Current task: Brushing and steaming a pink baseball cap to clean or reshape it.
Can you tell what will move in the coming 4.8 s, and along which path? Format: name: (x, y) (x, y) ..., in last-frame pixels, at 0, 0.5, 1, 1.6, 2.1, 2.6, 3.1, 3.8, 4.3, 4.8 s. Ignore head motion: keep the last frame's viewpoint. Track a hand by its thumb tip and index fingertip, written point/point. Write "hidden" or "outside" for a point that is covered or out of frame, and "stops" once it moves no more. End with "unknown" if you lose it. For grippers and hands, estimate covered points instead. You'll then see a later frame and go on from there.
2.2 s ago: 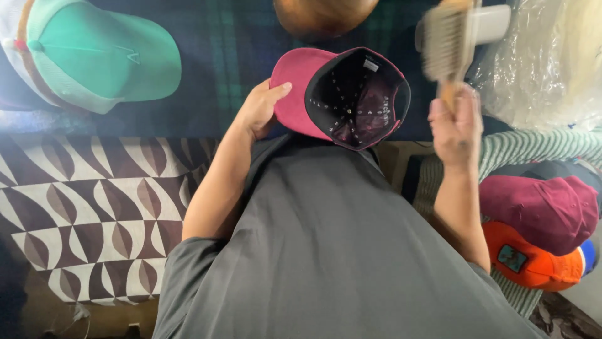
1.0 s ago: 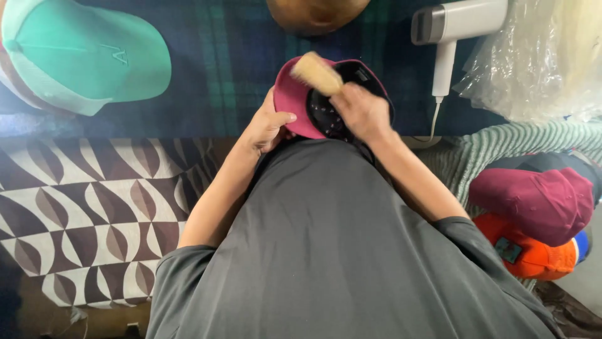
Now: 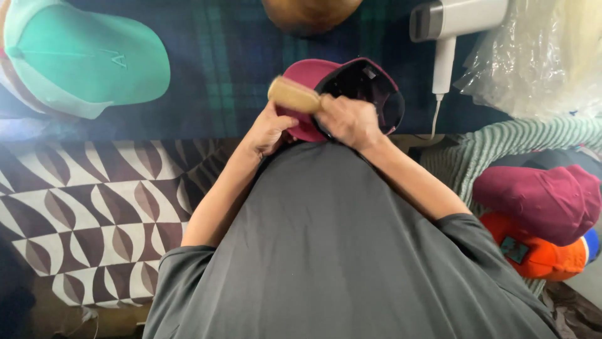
pink Hard Rock baseball cap: (340, 94) (342, 95) (345, 99) (337, 99) (334, 82) (342, 85) (345, 88) (341, 87) (321, 82) (310, 82)
wooden bristle brush: (303, 99) (297, 105) (324, 94) (337, 83) (323, 83) (325, 90) (327, 93) (316, 125) (298, 113) (345, 107)
left hand: (297, 124)/(292, 98) (299, 123)/(298, 102) (301, 122)/(298, 93) (284, 86)/(286, 78) (276, 74)/(283, 65) (286, 77)/(293, 63) (288, 85)/(293, 71) (284, 77)/(289, 61) (259, 75)/(263, 63) (249, 91)/(249, 78)
right hand: (321, 111)/(326, 103) (314, 117)/(318, 103) (332, 109)/(343, 108) (346, 103)/(357, 96) (338, 95)/(358, 97) (342, 105)/(342, 100) (345, 109)/(342, 99) (332, 138)/(332, 122) (310, 132)/(314, 124) (356, 131)/(356, 113)

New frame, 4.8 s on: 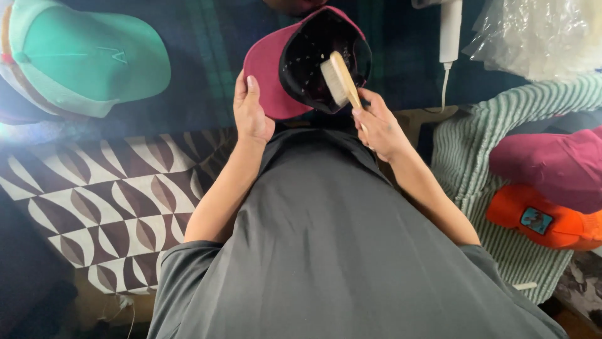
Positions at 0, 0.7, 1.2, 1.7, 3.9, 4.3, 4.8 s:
pink Hard Rock baseball cap: (308, 63) (287, 61) (299, 57) (302, 56) (305, 63) (329, 51) (329, 41)
wooden bristle brush: (344, 85) (332, 83) (328, 69) (308, 76) (393, 15) (423, 5) (341, 65)
left hand: (247, 78)/(247, 65) (234, 81)/(233, 65) (248, 78)/(246, 61) (248, 80)/(244, 63) (300, 13)/(310, 15) outside outside/(311, 4)
right hand: (358, 108)/(357, 91) (343, 103)/(344, 88) (338, 100)/(344, 80) (319, 99)/(324, 89) (360, 48)/(390, 40) (383, 16)/(407, 15) (358, 94)/(352, 72)

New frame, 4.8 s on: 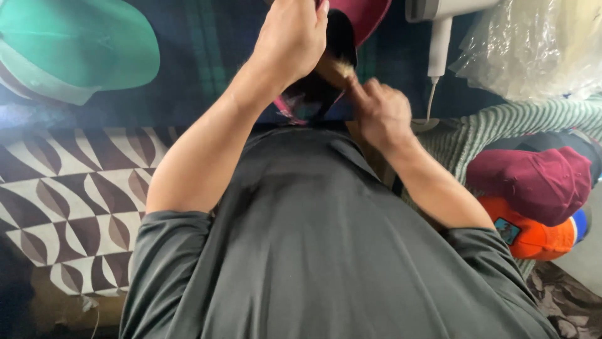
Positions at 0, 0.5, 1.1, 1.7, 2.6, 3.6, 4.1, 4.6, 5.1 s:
pink Hard Rock baseball cap: (331, 49) (347, 36) (345, 44) (330, 48) (302, 47) (314, 78) (342, 69) (329, 67) (325, 67)
wooden bristle brush: (339, 73) (322, 98) (345, 84) (318, 94) (364, 73) (369, 63) (384, 38) (338, 75) (310, 84)
left hand: (324, 4)/(316, 11) (324, 24)/(329, 2) (315, 26)/(319, 6) (297, 35)/(299, 17) (264, 47)/(253, 27) (264, 83)/(246, 58) (296, 83)/(297, 76) (280, 91)/(278, 80) (279, 101)/(277, 88)
right hand: (353, 103)/(349, 81) (334, 120)/(331, 95) (353, 105)/(356, 90) (336, 119)/(338, 105) (372, 101)/(373, 92) (365, 91)/(375, 87) (382, 74)/(391, 58) (342, 102)/(339, 95) (325, 103)/(330, 95)

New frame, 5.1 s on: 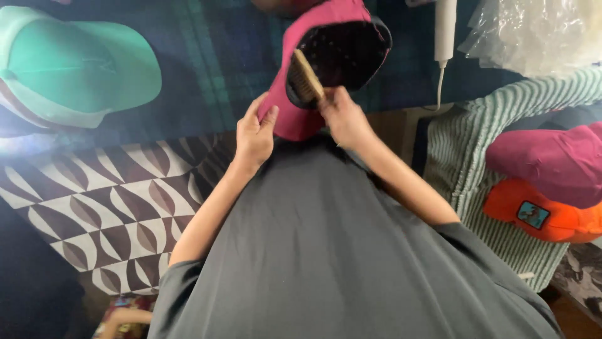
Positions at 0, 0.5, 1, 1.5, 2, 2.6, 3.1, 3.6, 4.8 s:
pink Hard Rock baseball cap: (320, 64) (310, 73) (311, 74) (307, 86) (308, 77) (322, 58) (297, 75) (316, 63) (329, 46)
wooden bristle brush: (309, 81) (346, 66) (314, 83) (345, 66) (311, 86) (330, 67) (403, 39) (409, 9) (313, 108)
left hand: (276, 104)/(274, 90) (270, 101)/(268, 86) (264, 95)/(261, 78) (264, 93)/(262, 72) (260, 77)/(258, 50) (276, 91)/(271, 73) (260, 73)/(262, 57) (310, 27)/(289, 4) (314, 18)/outside
right hand: (325, 99)/(330, 90) (349, 87)/(353, 75) (335, 107)/(336, 88) (349, 93)/(351, 73) (344, 106)/(337, 81) (339, 92)/(340, 85) (384, 86)/(393, 81) (361, 24)/(390, 20) (337, 114)/(335, 98)

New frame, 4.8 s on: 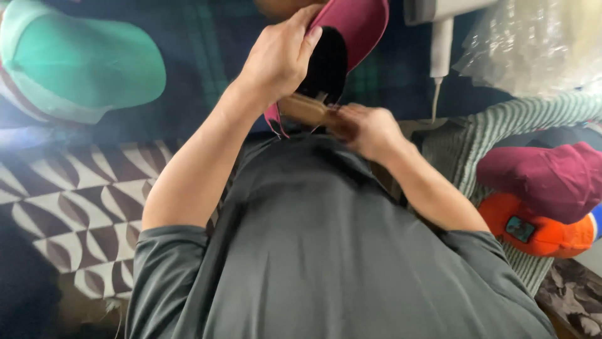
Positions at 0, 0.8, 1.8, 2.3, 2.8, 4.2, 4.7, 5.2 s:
pink Hard Rock baseball cap: (331, 52) (315, 52) (309, 48) (318, 56) (317, 61) (303, 77) (293, 77) (267, 86)
wooden bristle brush: (310, 112) (348, 70) (320, 76) (319, 64) (301, 127) (382, 34) (300, 92) (322, 85)
left hand: (318, 24)/outside (271, 62)/(259, 31) (269, 59)/(256, 30) (293, 41)/(294, 9) (287, 47)/(283, 15) (249, 90)/(232, 69) (250, 94)/(246, 89) (229, 96)/(225, 89)
right hand: (333, 119)/(332, 103) (357, 103)/(352, 98) (333, 110)/(332, 104) (337, 96)/(335, 76) (324, 129)/(328, 125) (359, 77)/(378, 75) (321, 111)/(327, 101) (325, 108)/(336, 109)

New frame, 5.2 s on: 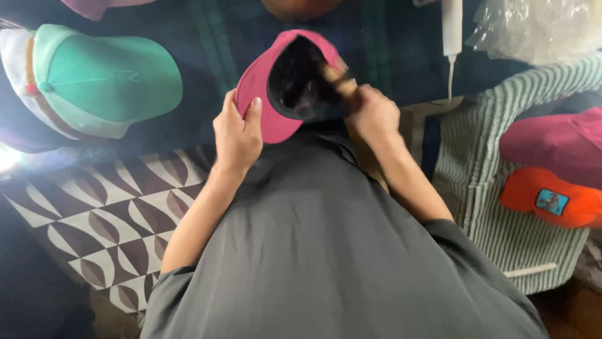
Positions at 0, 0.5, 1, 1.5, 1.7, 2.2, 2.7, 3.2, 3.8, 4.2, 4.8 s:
pink Hard Rock baseball cap: (292, 85) (319, 79) (327, 70) (331, 67) (319, 75) (324, 64) (304, 70) (309, 56) (310, 90) (324, 103) (339, 98)
wooden bristle brush: (340, 81) (333, 81) (360, 75) (351, 64) (363, 56) (381, 53) (332, 81) (417, 50) (329, 106) (387, 44) (399, 33)
left hand: (256, 98)/(252, 92) (286, 98)/(280, 90) (295, 87)/(291, 88) (294, 93)/(285, 93) (285, 94)/(277, 89) (272, 85)/(260, 77) (278, 86)/(267, 78) (277, 106)/(276, 93) (289, 143)/(297, 131) (299, 161)/(307, 150) (303, 152)/(331, 142)
right hand: (345, 103)/(355, 102) (347, 110)/(356, 110) (371, 94)/(379, 88) (370, 100)/(373, 92) (380, 95)/(382, 78) (387, 77)/(393, 71) (361, 100)/(369, 96) (403, 90)/(421, 93) (360, 114)/(371, 105) (384, 73)/(394, 87) (389, 54)/(400, 46)

